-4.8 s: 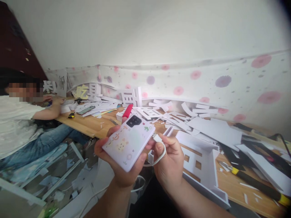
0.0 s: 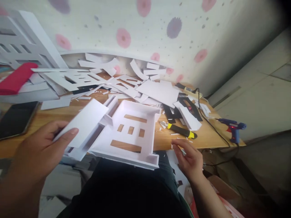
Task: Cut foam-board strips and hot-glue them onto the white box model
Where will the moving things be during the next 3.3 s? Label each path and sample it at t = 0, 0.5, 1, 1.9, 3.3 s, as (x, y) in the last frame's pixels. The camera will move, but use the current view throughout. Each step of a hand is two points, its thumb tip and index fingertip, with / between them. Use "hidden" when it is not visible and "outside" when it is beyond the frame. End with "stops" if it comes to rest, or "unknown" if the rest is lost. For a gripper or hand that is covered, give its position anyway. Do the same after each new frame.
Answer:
white rectangular foam-board panel: hidden hidden (107, 126) (115, 140) (106, 154)
stack of white foam-board strips: (187, 116) (185, 113) (193, 112) (107, 149) (101, 176)
right hand: (175, 146)/(171, 143) (187, 123)/(189, 120) (195, 120)/(190, 114) (110, 194)/(119, 138) unknown

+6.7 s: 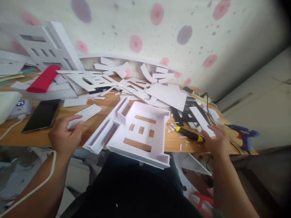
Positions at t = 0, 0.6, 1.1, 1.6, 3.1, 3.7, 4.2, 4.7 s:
white rectangular foam-board panel: (84, 116) (88, 113) (81, 110) (77, 110) hidden hidden (121, 143) (121, 151)
blue hot glue gun: (244, 134) (244, 134) (244, 134) (244, 134) (244, 134) (276, 143) (225, 145) (178, 149)
left hand: (83, 120)/(81, 116) (90, 118)/(83, 109) (83, 115)/(75, 108) (80, 115)/(75, 110) unknown
right hand: (203, 130)/(206, 127) (185, 134)/(186, 130) (185, 135)/(186, 131) (185, 136)/(187, 131) (207, 131)/(209, 127) (267, 139)/(263, 142) (201, 145)/(204, 140) (159, 153)/(159, 146)

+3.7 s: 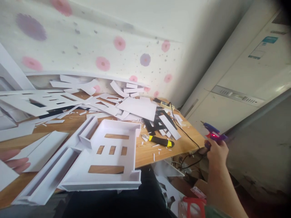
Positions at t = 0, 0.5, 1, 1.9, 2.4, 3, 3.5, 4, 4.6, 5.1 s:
white rectangular foam-board panel: hidden (76, 179) (75, 190) (73, 196) (66, 197) (60, 197) (60, 195) (52, 193) (47, 187) (42, 186)
blue hot glue gun: (215, 134) (181, 147) (142, 163) (135, 166) (133, 170) (133, 176) (131, 178) (132, 179) (132, 185) (134, 190)
right hand: (210, 133)/(209, 136) (165, 152)/(168, 147) (121, 175)/(122, 168) (111, 180)/(119, 180) (108, 187)/(119, 188) (109, 193)/(114, 186) (108, 196)/(111, 192) (108, 197)/(111, 191) (109, 203)/(114, 201) (111, 208)/(117, 205)

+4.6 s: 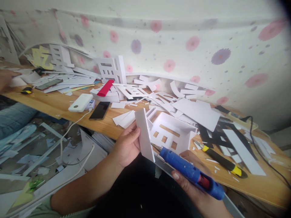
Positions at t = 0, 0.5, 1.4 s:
white rectangular foam-board panel: (145, 135) (143, 133) (139, 128)
blue hot glue gun: (191, 173) (192, 177) (194, 184)
left hand: (142, 127)/(146, 120) (142, 126)/(143, 120) (137, 122)/(139, 118)
right hand: (174, 170)/(175, 171) (175, 174)/(179, 177) (175, 181)/(180, 184)

